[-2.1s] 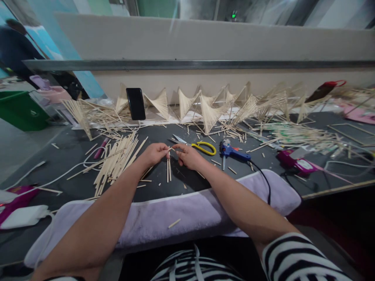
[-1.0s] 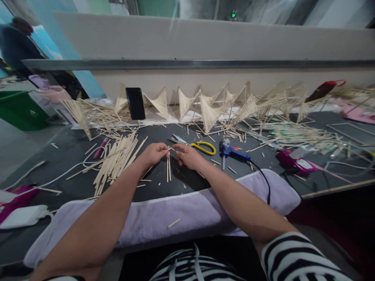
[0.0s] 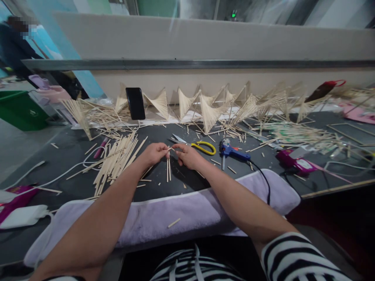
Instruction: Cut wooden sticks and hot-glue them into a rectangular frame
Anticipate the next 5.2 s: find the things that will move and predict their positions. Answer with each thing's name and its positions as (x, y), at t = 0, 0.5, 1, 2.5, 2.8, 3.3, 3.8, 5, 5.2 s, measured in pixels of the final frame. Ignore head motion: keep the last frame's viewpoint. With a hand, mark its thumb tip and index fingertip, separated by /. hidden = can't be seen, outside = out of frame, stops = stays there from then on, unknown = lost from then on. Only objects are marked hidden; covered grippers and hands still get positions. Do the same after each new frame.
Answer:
right hand: (175, 152)/(171, 149) (174, 153)/(171, 149) (178, 153)/(173, 148) (174, 157)/(167, 151) (174, 157)/(168, 153) (174, 156)/(168, 155) stops

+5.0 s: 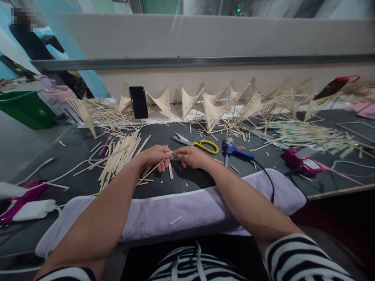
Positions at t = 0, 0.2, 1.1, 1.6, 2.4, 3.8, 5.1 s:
V-shaped pair of glued wooden sticks: (172, 152) (172, 152) (172, 152) (171, 153) (159, 147) (162, 139) (168, 147)
left hand: (175, 154)/(173, 160) (175, 155)/(173, 160) (175, 155)/(173, 160) (173, 153)/(172, 158) (160, 146)/(159, 151) (152, 135)/(152, 132) (152, 162)/(154, 161)
right hand: (177, 156)/(172, 155) (177, 156)/(172, 155) (178, 157)/(172, 155) (176, 156)/(173, 155) (178, 157)/(178, 158) (182, 151)/(181, 152) (186, 148)/(180, 146)

